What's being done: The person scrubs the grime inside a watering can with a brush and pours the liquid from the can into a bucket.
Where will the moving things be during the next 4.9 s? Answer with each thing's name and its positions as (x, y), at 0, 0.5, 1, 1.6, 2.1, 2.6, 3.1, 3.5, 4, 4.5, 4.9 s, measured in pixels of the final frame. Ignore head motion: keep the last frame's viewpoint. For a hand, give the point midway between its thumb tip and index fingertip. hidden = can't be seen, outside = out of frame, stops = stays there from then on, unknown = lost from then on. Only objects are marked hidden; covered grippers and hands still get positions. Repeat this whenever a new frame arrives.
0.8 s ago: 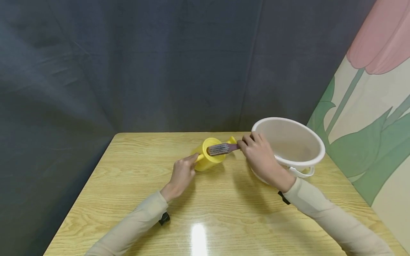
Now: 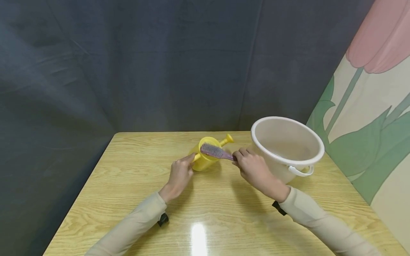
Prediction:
purple scrub brush: (222, 154) (222, 151) (225, 153) (230, 155) (233, 159) (235, 165) (236, 168) stops
right hand: (239, 160) (237, 161) (238, 165) (240, 167) (242, 170) (243, 174) (244, 177) (243, 179) (242, 179) (242, 180) (244, 176)

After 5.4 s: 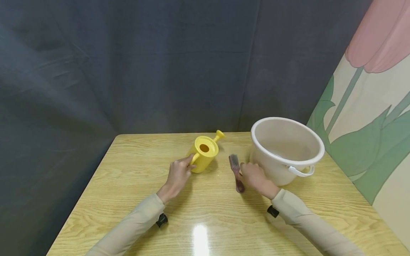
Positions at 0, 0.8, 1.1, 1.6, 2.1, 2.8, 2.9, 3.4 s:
yellow watering can: (204, 154) (206, 155) (205, 155) (204, 152) (204, 150) (209, 146) (209, 145) (214, 143)
left hand: (200, 160) (202, 161) (202, 160) (201, 157) (200, 154) (205, 150) (206, 149) (210, 147)
right hand: (245, 174) (245, 171) (244, 167) (241, 165) (243, 156) (268, 142) (272, 140) (289, 137)

